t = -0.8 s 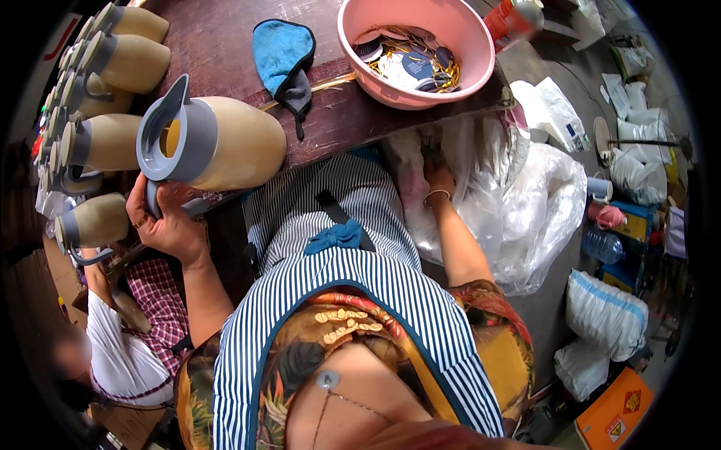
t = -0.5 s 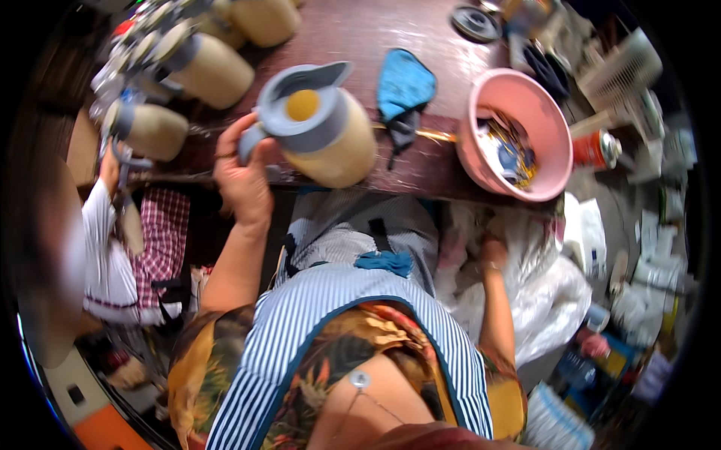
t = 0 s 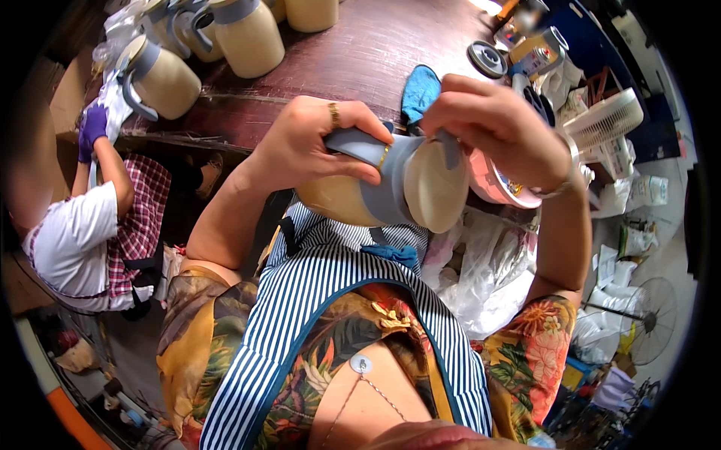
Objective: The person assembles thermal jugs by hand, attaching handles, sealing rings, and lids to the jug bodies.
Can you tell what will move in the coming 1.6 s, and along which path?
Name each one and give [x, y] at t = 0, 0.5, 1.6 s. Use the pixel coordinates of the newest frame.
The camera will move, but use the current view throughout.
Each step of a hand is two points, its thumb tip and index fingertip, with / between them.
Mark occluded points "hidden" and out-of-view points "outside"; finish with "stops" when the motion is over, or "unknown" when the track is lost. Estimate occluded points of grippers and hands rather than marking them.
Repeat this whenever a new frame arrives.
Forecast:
beige thermal jug with grey collar and handle: [358, 186] [331, 160] [269, 146]
round beige jug lid: [437, 183] [420, 149] [281, 80]
left hand: [373, 184]/[380, 137] [383, 174]/[378, 145] [273, 117]/[248, 103]
right hand: [451, 133]/[435, 120] [405, 169]/[409, 117] [266, 113]/[259, 40]

